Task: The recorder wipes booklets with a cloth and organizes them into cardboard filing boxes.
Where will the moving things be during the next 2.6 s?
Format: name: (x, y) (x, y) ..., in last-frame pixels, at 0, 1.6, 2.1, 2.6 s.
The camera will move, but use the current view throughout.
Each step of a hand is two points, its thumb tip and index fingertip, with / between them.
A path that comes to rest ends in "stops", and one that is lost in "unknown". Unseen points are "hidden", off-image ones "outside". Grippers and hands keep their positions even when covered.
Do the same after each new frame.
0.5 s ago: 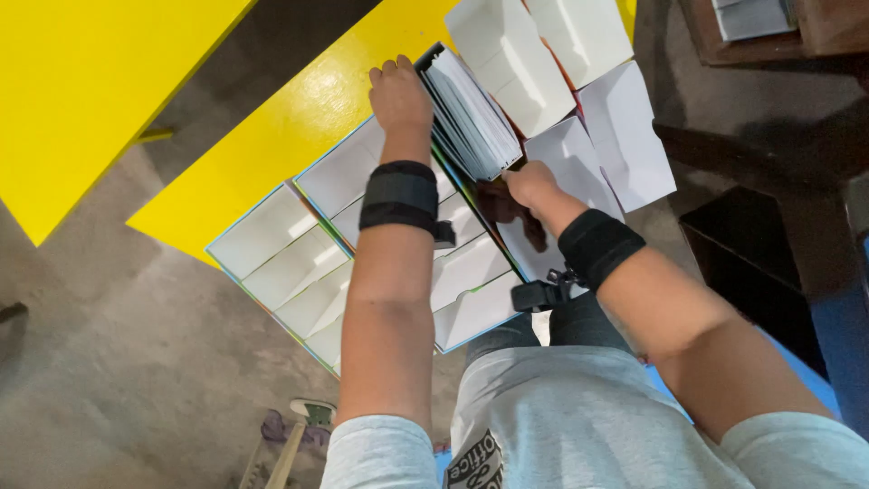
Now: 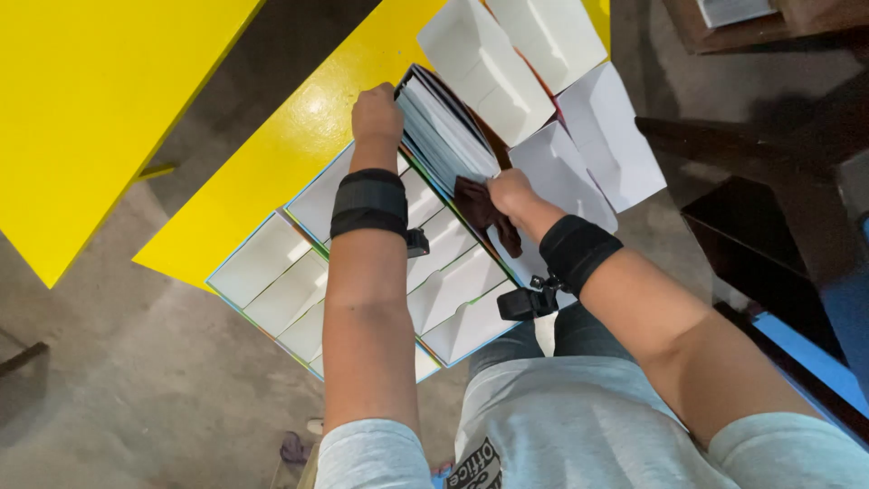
stack of booklets: (443, 130) outside outside outside
dark brown cloth: (486, 213) (801, 66) (826, 65) (863, 84)
right hand: (487, 181)/(488, 190) outside/(848, 45) outside outside

